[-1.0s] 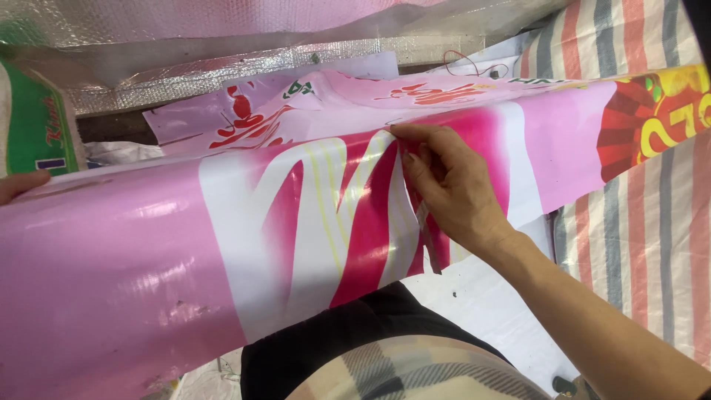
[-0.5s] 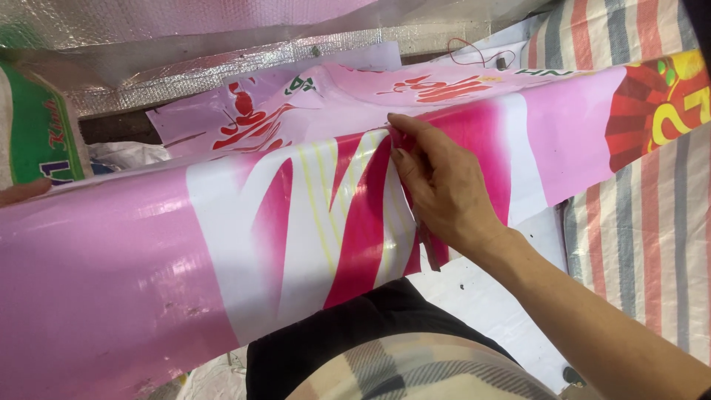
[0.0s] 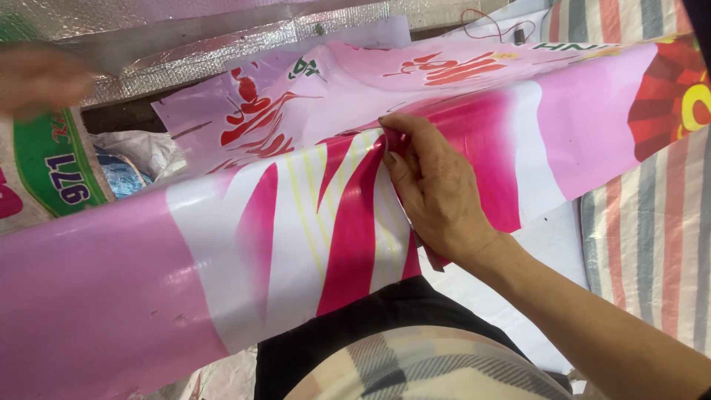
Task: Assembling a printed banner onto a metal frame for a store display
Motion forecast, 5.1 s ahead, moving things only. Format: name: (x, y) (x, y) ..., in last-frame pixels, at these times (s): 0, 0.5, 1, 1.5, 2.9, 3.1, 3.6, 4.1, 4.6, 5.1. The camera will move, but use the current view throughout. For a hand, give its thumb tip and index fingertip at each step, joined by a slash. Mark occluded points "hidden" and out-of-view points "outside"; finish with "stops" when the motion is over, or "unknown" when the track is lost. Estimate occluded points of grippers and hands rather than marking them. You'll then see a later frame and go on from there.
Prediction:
pink printed banner: (355, 206) (363, 187) (357, 178) (355, 179) (385, 176) (371, 188) (381, 191) (396, 203) (411, 212) (403, 242)
right hand: (391, 156)/(388, 122) (391, 145)/(387, 107) (400, 140)/(386, 96) (397, 141)/(386, 98) (399, 162)/(388, 113) (403, 164)/(392, 114) (426, 162)/(402, 118) (512, 218)/(516, 214) (459, 243)/(455, 251) (455, 276)/(452, 276)

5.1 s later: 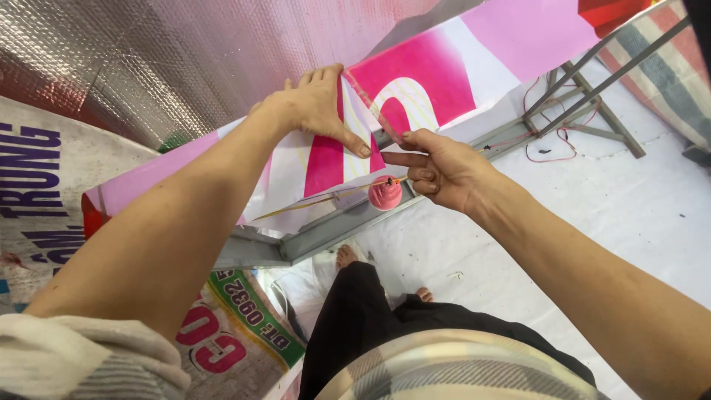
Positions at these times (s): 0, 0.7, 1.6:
left hand: (368, 157)/(340, 67) (384, 155)/(340, 60) (385, 182)/(373, 133)

